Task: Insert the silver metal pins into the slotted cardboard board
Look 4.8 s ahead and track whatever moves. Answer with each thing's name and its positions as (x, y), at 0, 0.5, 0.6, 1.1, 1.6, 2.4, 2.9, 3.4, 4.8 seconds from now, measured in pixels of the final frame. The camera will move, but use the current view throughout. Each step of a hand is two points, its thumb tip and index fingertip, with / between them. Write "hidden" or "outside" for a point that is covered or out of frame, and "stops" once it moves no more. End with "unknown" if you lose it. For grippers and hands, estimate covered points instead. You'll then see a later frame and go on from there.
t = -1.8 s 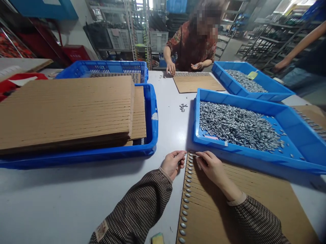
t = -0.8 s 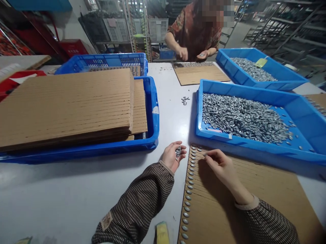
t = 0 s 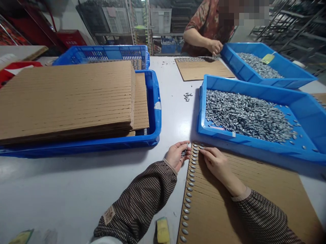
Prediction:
handful of silver metal pins: (184, 153) (186, 153) (186, 154) (185, 153) (185, 152) (187, 155) (179, 149) (185, 153) (175, 163)
silver oval metal pin: hidden hidden hidden hidden hidden (195, 149) (200, 156) (201, 153) hidden
left hand: (188, 145)/(189, 143) (198, 150)/(193, 150) (200, 152)/(194, 152) (186, 147)/(186, 143) (187, 148)/(189, 144) (198, 150)/(193, 149) (180, 141)/(183, 140) (187, 146)/(188, 144) (179, 156)/(180, 154)
right hand: (205, 154)/(198, 152) (201, 154)/(197, 150) (200, 154)/(196, 153) (204, 156)/(200, 155) (204, 157)/(198, 155) (199, 153)/(195, 152) (205, 158)/(201, 157) (203, 159)/(199, 159) (205, 164)/(202, 164)

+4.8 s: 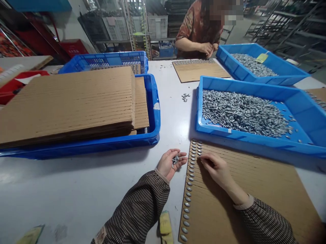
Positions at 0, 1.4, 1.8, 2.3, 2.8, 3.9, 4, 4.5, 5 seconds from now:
handful of silver metal pins: (175, 160) (182, 166) (179, 164) (175, 162) (177, 164) (178, 165) stops
silver oval metal pin: (199, 157) (209, 162) (205, 165) (200, 162) (199, 160) stops
left hand: (178, 153)/(179, 151) (182, 158)/(184, 154) (186, 164)/(188, 155) (176, 149)/(177, 154) (179, 152)/(178, 156) (181, 159)/(181, 155) (181, 158)/(181, 155) (183, 156)/(181, 155) (184, 155)/(184, 156)
right hand: (204, 160)/(201, 160) (212, 165)/(210, 162) (209, 167)/(207, 168) (204, 166)/(201, 165) (203, 164)/(199, 164) stops

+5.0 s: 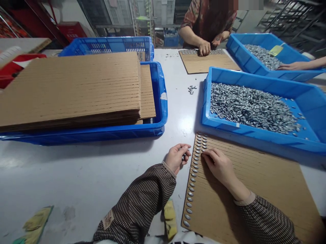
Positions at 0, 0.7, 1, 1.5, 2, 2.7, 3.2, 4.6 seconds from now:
handful of silver metal pins: (183, 157) (186, 156) (178, 152) (182, 155) (183, 156) (179, 153) (182, 155) (176, 160)
silver oval metal pin: hidden (198, 154) (204, 159) (203, 154) (203, 155) hidden hidden hidden
silver oval metal pin: hidden hidden hidden hidden hidden (207, 154) (202, 160) (208, 159)
left hand: (189, 147)/(189, 148) (195, 150)/(193, 151) (178, 142)/(183, 141) (187, 147)/(188, 145) (188, 148)/(189, 146) (187, 143)/(187, 146) (187, 143)/(185, 147) (182, 149)/(181, 152)
right hand: (206, 155)/(203, 155) (202, 157)/(201, 153) (211, 161)/(209, 160) (206, 158)/(203, 158) (206, 159)/(202, 158) (207, 154)/(204, 152) (205, 164)/(201, 163) (212, 161)/(207, 158)

